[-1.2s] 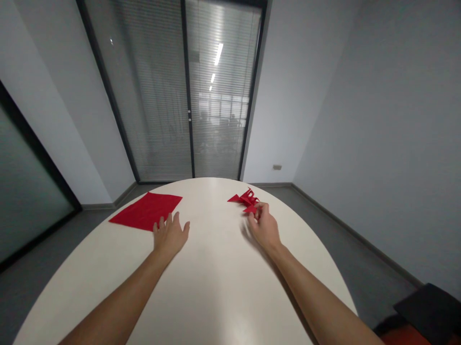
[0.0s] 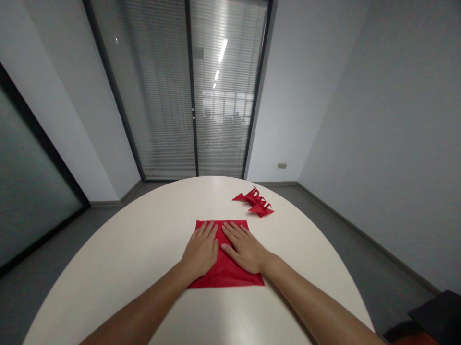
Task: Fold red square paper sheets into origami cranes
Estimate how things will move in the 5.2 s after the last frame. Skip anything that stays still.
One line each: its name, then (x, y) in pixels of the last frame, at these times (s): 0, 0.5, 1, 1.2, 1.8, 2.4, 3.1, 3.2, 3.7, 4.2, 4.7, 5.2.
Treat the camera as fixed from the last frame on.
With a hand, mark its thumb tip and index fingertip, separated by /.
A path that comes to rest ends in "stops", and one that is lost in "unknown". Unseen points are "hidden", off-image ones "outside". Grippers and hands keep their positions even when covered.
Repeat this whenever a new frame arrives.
red square paper sheet: (223, 254) (225, 249) (215, 245) (218, 245) (216, 244) (218, 244) (218, 243) (218, 243) (219, 243) (219, 243) (218, 241) (220, 234)
left hand: (215, 240)/(217, 227) (219, 243)/(220, 228) (202, 229)/(198, 217) (214, 239)/(218, 224) (206, 234)/(210, 220) (217, 251)/(220, 232) (220, 258)/(219, 235) (220, 257)/(219, 235) unknown
right hand: (221, 247)/(221, 228) (226, 241)/(225, 225) (220, 258)/(222, 229) (221, 258)/(221, 229) (223, 260)/(221, 229) (225, 260)/(219, 234) (227, 279)/(219, 236) (228, 279)/(219, 238) (229, 275)/(219, 239) (228, 270)/(221, 241) (229, 267)/(221, 239) (238, 265)/(229, 238)

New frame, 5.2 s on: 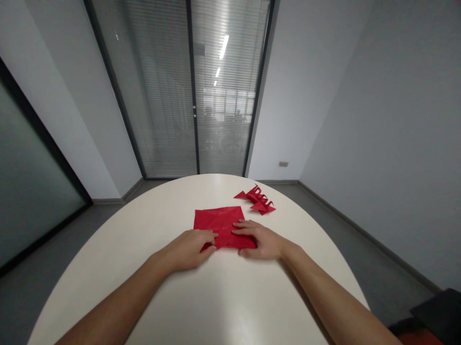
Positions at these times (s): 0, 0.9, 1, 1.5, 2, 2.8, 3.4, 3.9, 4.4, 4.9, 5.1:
left hand: (216, 248)/(220, 248) (208, 235)/(210, 226) (208, 235)/(212, 226) (202, 223)/(199, 207) (212, 229)/(220, 216) (223, 244)/(221, 225) (219, 237)/(217, 223) (224, 241)/(225, 223) (210, 230)/(204, 213) (212, 233)/(210, 218) (220, 238)/(221, 223)
right hand: (240, 257)/(231, 232) (240, 224)/(245, 238) (240, 223)/(247, 237) (240, 224)/(238, 227) (241, 224)/(240, 213) (239, 224)/(237, 213) (228, 242)/(229, 224) (229, 245)/(226, 223) stops

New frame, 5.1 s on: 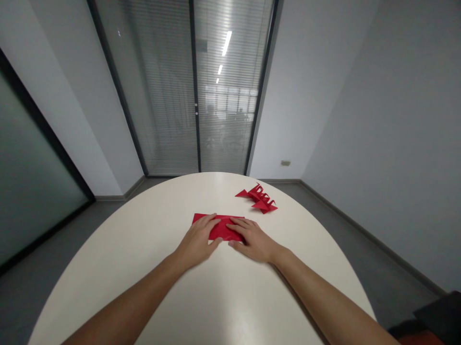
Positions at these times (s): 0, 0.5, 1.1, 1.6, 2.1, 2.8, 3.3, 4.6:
left hand: (219, 236)/(220, 221) (219, 232)/(221, 231) (204, 225)/(204, 226) (199, 220)/(199, 207) (221, 242)/(227, 232) (215, 243)/(221, 236) (216, 247)/(224, 236) (211, 226)/(214, 218)
right hand: (230, 243)/(226, 225) (233, 239)/(226, 228) (240, 217)/(237, 218) (242, 214)/(242, 215) (238, 222)/(234, 211) (234, 237)/(223, 229) (232, 265)/(223, 237) (234, 229)/(233, 218)

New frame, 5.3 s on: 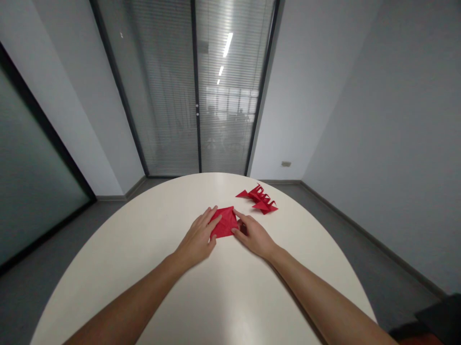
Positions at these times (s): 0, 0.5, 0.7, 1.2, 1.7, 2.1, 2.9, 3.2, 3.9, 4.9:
red square paper sheet: (225, 222) (222, 227) (223, 228) (222, 227) (225, 229) (228, 228) (226, 230) (226, 231) (228, 236) (225, 230)
left hand: (211, 235)/(222, 216) (220, 240)/(228, 229) (218, 235)/(223, 224) (214, 233)/(214, 219) (218, 237)/(221, 226) (218, 239)/(224, 235) (224, 244)/(220, 239) (224, 246)/(222, 240) (215, 226)/(218, 227) (204, 217)/(203, 209)
right hand: (234, 230)/(232, 211) (228, 244)/(219, 225) (228, 246)/(221, 226) (228, 247)/(223, 224) (232, 238)/(227, 223) (230, 240)/(233, 217) (232, 242)/(226, 229) (233, 241)/(224, 231) (235, 233)/(233, 214) (240, 221)/(237, 221)

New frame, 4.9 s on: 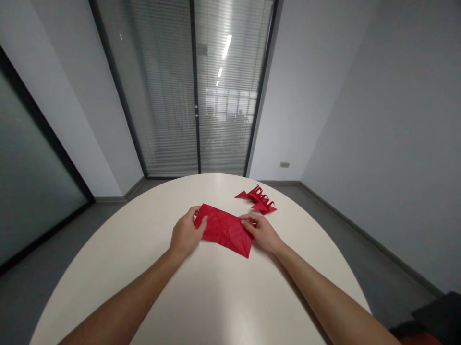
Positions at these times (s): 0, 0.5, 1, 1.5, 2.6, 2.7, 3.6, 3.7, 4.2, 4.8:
red square paper sheet: (225, 230) (228, 236) (233, 241) (235, 239) (239, 242) (239, 242) (236, 246) (233, 244) (235, 239) (228, 233)
left hand: (204, 217)/(204, 209) (207, 226)/(213, 222) (214, 221)/(214, 210) (210, 217)/(212, 209) (212, 220)/(213, 225) (212, 218)/(213, 225) (213, 226)/(215, 229) (209, 228)/(211, 229) (227, 252)/(233, 236) (231, 254)/(227, 233)
right hand: (241, 221)/(237, 221) (241, 225)/(238, 220) (237, 223)/(236, 218) (238, 226)/(236, 218) (240, 222)/(238, 225) (239, 223)/(238, 226) (237, 231)/(235, 226) (239, 230)/(236, 225) (241, 228)/(234, 226) (231, 238)/(227, 223)

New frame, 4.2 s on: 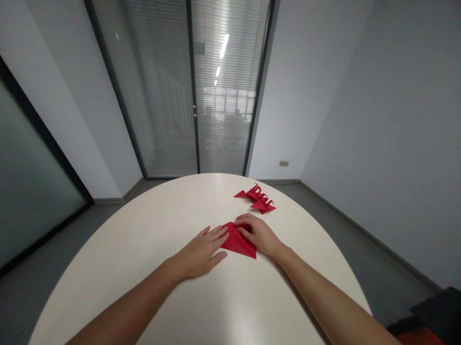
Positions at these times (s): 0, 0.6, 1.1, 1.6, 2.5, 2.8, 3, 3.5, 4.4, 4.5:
red square paper sheet: (235, 240) (227, 234) (229, 240) (233, 237) (231, 236) (231, 237) (230, 238) (225, 236) stops
left hand: (226, 253)/(232, 236) (231, 255)/(226, 233) (224, 247)/(228, 230) (225, 246)/(229, 228) (224, 246)/(223, 225) (221, 245)/(227, 225) (221, 246)/(228, 228) (220, 244)/(224, 226) (226, 245)/(228, 225) (225, 244)/(225, 224)
right hand: (241, 228)/(234, 226) (231, 239)/(226, 224) (236, 248)/(227, 225) (243, 234)/(237, 218) (243, 234)/(231, 226) (246, 241)/(228, 234) (243, 245)/(226, 234) (224, 258)/(222, 226) (222, 258)/(227, 228) (223, 256)/(227, 227)

